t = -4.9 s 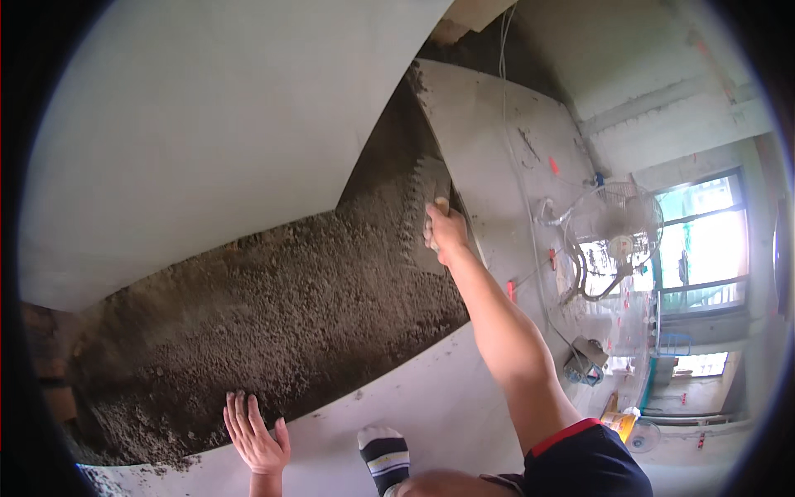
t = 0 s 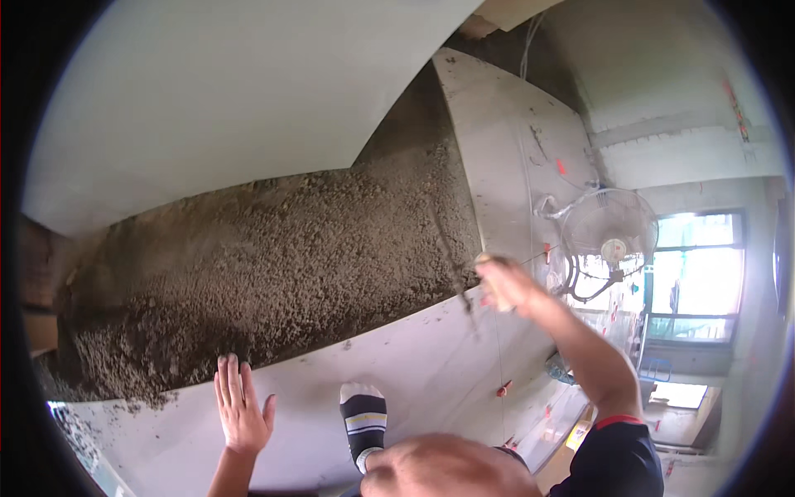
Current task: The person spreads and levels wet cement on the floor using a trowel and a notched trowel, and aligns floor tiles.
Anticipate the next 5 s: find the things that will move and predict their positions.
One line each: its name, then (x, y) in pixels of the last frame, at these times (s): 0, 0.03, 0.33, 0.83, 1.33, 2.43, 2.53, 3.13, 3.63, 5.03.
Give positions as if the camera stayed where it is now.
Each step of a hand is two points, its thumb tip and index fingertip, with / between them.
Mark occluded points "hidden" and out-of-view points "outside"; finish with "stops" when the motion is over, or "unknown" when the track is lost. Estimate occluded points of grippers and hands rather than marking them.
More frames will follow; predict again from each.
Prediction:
notched steel trowel with wooden handle: (462, 276) (454, 279) (435, 275) (439, 294) (445, 296) (450, 290) (443, 293) (407, 284) (444, 300) (415, 306)
left hand: (276, 399)/(252, 365) (278, 396)/(255, 362) (281, 354)/(273, 332) (240, 378)/(230, 368) (241, 378)/(234, 373) (239, 377)/(234, 372) (239, 378)/(235, 372) (240, 378)/(235, 371) (239, 378)/(234, 372) (234, 372)/(226, 366)
right hand: (480, 268)/(482, 269) (471, 276)/(472, 279) (459, 277)/(467, 259) (437, 271)/(445, 268) (438, 280)/(451, 277) (442, 275)/(450, 273) (435, 280)/(445, 279) (400, 264)/(414, 265) (436, 280)/(447, 277) (401, 290)/(417, 287)

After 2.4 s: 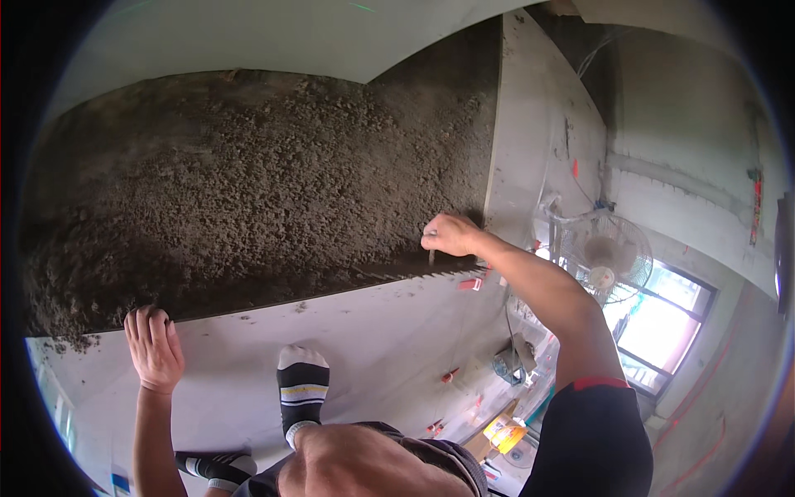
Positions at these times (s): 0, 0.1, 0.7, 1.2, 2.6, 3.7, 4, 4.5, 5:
notched steel trowel with wooden handle: (426, 261) (419, 263) (383, 243) (419, 272) (384, 269) (287, 296) (177, 318) (367, 286) (288, 295)
left hand: (165, 322)/(161, 315) (165, 323)/(161, 315) (166, 324)/(161, 315) (165, 324)/(160, 316) (160, 317)/(152, 309) (94, 355)/(76, 359) stops
right hand: (423, 242)/(431, 241) (415, 246)/(424, 247) (383, 219)/(397, 223) (417, 247)/(428, 246) (373, 247)/(391, 247) (270, 265)/(301, 263) (162, 288)/(193, 283) (358, 265)/(374, 260) (273, 273)/(294, 270)

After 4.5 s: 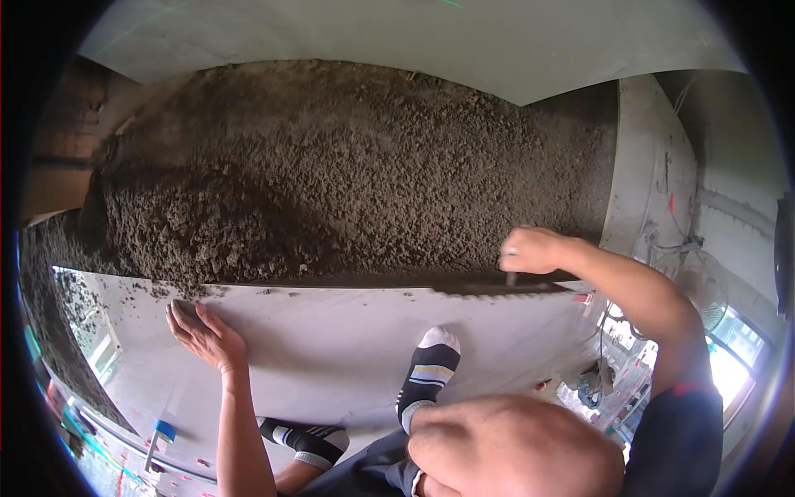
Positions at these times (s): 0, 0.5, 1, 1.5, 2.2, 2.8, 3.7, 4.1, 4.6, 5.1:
notched steel trowel with wooden handle: (508, 283) (439, 281) (426, 250) (533, 305) (538, 222) (560, 219) (566, 252) (569, 250) stops
left hand: (200, 305)/(172, 301) (199, 305)/(171, 302) (197, 302)/(169, 299) (364, 332)/(360, 291) (530, 243)/(495, 229) (551, 240)/(531, 221) (560, 267)/(544, 249) (562, 262)/(548, 243) (568, 256)/(554, 238) (566, 250)/(557, 231)
right hand: (506, 264)/(517, 262) (431, 259)/(447, 260) (449, 224)/(472, 233) (530, 311)/(521, 317) (505, 250)/(505, 236) (520, 298)/(543, 290) (506, 328)/(524, 314) stops

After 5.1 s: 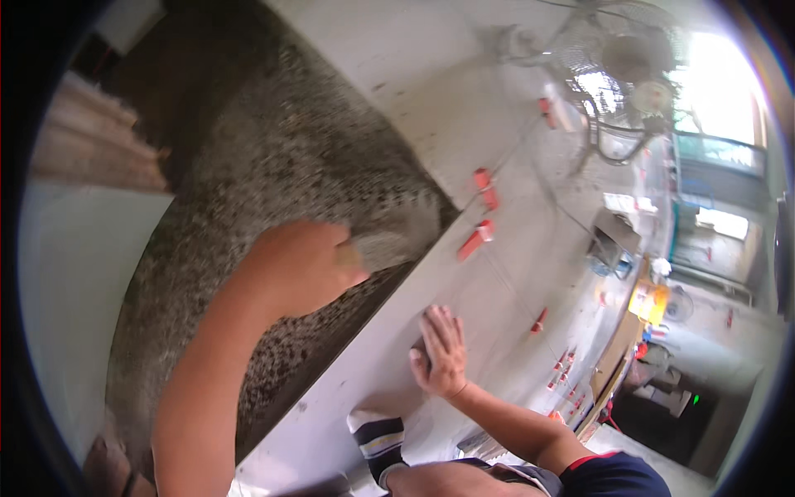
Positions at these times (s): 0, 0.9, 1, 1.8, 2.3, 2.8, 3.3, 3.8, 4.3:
notched steel trowel with wooden handle: (375, 241) (258, 377) (257, 377) (259, 370) (250, 378) (188, 446) (202, 442) (204, 440) (140, 458)
left hand: (361, 271)/(336, 254) (243, 422)/(241, 400) (240, 423)/(239, 402) (226, 407)/(232, 391) (223, 403)/(229, 389) (178, 476)/(176, 465) (193, 472)/(188, 460) (192, 469)/(190, 460) outside/(147, 490)
right hand: (418, 348)/(426, 315) (433, 337)/(445, 303) (433, 338)/(446, 303) (435, 337)/(448, 303) (434, 335)/(447, 299) (441, 328)/(452, 294) (444, 323)/(453, 290) (445, 321)/(457, 286) (324, 404)/(293, 369)

